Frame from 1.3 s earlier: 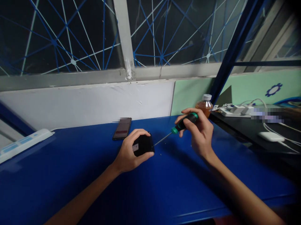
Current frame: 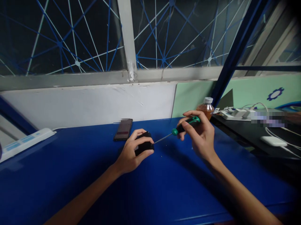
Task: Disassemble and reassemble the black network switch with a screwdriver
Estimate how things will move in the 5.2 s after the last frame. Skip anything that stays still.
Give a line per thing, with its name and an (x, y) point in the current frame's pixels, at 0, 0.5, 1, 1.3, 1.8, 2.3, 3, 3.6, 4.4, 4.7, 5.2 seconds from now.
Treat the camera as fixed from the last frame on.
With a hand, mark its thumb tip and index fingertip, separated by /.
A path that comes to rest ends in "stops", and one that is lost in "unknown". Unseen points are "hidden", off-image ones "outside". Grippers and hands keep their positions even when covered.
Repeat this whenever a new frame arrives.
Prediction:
black network switch: (142, 144) (142, 145) (142, 145) (142, 145) (141, 146) (142, 146) (142, 146) (135, 153) (136, 152) (128, 139) (126, 139)
green and black screwdriver: (177, 131) (178, 131) (178, 131) (177, 130) (176, 132) (178, 133) (184, 129) (185, 129) (185, 130) (188, 127) (188, 128)
left hand: (151, 151)/(154, 145) (153, 152)/(154, 146) (153, 152)/(155, 146) (153, 153)/(155, 146) (152, 154)/(154, 147) (153, 153)/(155, 146) (153, 154)/(156, 146) (153, 164)/(156, 148) (150, 162)/(150, 143) (136, 133)/(139, 133) (123, 119)/(138, 126)
right hand: (183, 122)/(186, 116) (179, 123)/(185, 115) (178, 122)/(185, 118) (177, 125)/(183, 113) (182, 131)/(184, 124) (182, 125)/(185, 123) (191, 120)/(194, 121) (190, 119)/(194, 121) (191, 119)/(194, 122) (195, 117)/(198, 119) (194, 117)/(198, 120)

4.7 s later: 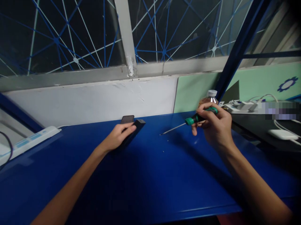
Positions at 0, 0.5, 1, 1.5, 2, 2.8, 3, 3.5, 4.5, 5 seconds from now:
black network switch: (129, 134) (127, 135) (134, 135) (138, 147) (136, 148) (138, 147) (139, 143) (138, 141) (135, 146) (134, 146)
green and black screwdriver: (190, 121) (190, 122) (185, 123) (178, 128) (179, 126) (173, 127) (175, 125) (174, 125) (172, 135) (171, 139)
left hand: (136, 129)/(140, 129) (124, 116)/(139, 122) (142, 137)/(145, 125) (151, 157)/(153, 138) (154, 143)/(157, 144) (153, 159)/(153, 138) (151, 154)/(151, 133) (149, 152)/(151, 129) (151, 157)/(152, 135) (151, 156)/(153, 135)
right hand: (197, 111)/(201, 113) (196, 111)/(200, 113) (188, 113)/(194, 115) (179, 118)/(183, 119) (180, 117)/(184, 119) (176, 120)/(179, 121) (179, 119)/(182, 120) (179, 118)/(183, 119) (174, 135)/(176, 138) (169, 142)/(174, 138)

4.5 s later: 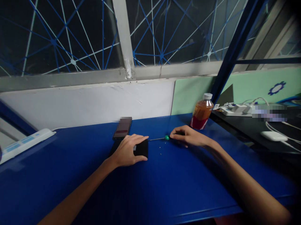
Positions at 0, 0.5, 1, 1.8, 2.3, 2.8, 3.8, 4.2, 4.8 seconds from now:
left hand: (148, 159)/(149, 138) (149, 159)/(150, 138) (149, 160)/(149, 139) (150, 161)/(150, 140) (150, 161)/(150, 140) (150, 161)/(151, 140) (151, 165)/(150, 140) (151, 162)/(148, 134) (150, 162)/(148, 135)
right hand: (171, 137)/(173, 141) (166, 144)/(171, 141) (166, 145)/(170, 141) (166, 144)/(169, 141) (168, 146)/(169, 141) (168, 145)/(169, 144) (165, 146)/(168, 143) (164, 145)/(168, 143) (164, 144)/(170, 142)

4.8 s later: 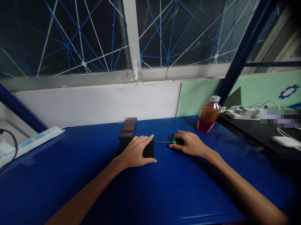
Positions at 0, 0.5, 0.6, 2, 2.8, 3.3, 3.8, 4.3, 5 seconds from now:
black network switch: (136, 149) (137, 150) (137, 150) (146, 146) (144, 141) stops
green and black screwdriver: (175, 142) (180, 143) (181, 143) hidden hidden hidden hidden (180, 147) (180, 147)
left hand: (157, 162)/(155, 135) (152, 165)/(153, 138) (149, 166)/(151, 139) (141, 156)/(140, 138) (137, 145)/(137, 137) (135, 142)/(136, 137) (133, 141)/(135, 136) (135, 142)/(138, 137) (136, 146)/(136, 136)
right hand: (170, 145)/(176, 144) (176, 146)/(182, 145) (177, 147)/(183, 146) (156, 158)/(155, 137) (153, 136)/(153, 137) (155, 134)/(158, 138) (153, 137)/(156, 138) (152, 139)/(148, 136) (150, 139)/(148, 138)

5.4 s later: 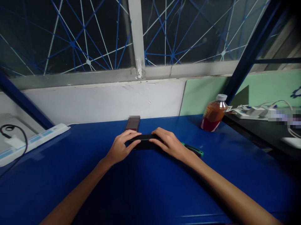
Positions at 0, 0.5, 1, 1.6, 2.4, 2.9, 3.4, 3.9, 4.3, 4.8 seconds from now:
left hand: (139, 140)/(142, 135) (141, 142)/(142, 134) (141, 141)/(138, 127) (139, 143)/(136, 128) (140, 143)/(135, 130) (141, 143)/(137, 131) (139, 142)/(136, 131) (136, 141)/(135, 132) (137, 141)/(135, 132) (137, 141)/(138, 131)

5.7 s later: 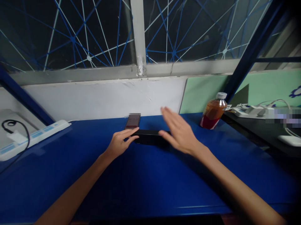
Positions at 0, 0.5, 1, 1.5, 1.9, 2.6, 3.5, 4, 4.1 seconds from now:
black network switch: (151, 137) (152, 137) (152, 137) (152, 139) (146, 141) (147, 145) stops
left hand: (137, 137)/(140, 128) (137, 137)/(139, 128) (137, 137)/(139, 128) (137, 140)/(138, 132) (140, 149)/(143, 137) (139, 157)/(143, 138) (145, 155)/(142, 140) stops
right hand: (160, 133)/(159, 114) (154, 141)/(157, 112) (151, 144)/(154, 116) (165, 143)/(159, 133) (164, 140)/(154, 135) (157, 153)/(159, 136) (157, 154)/(158, 137) (157, 157)/(160, 139) (157, 157)/(160, 139)

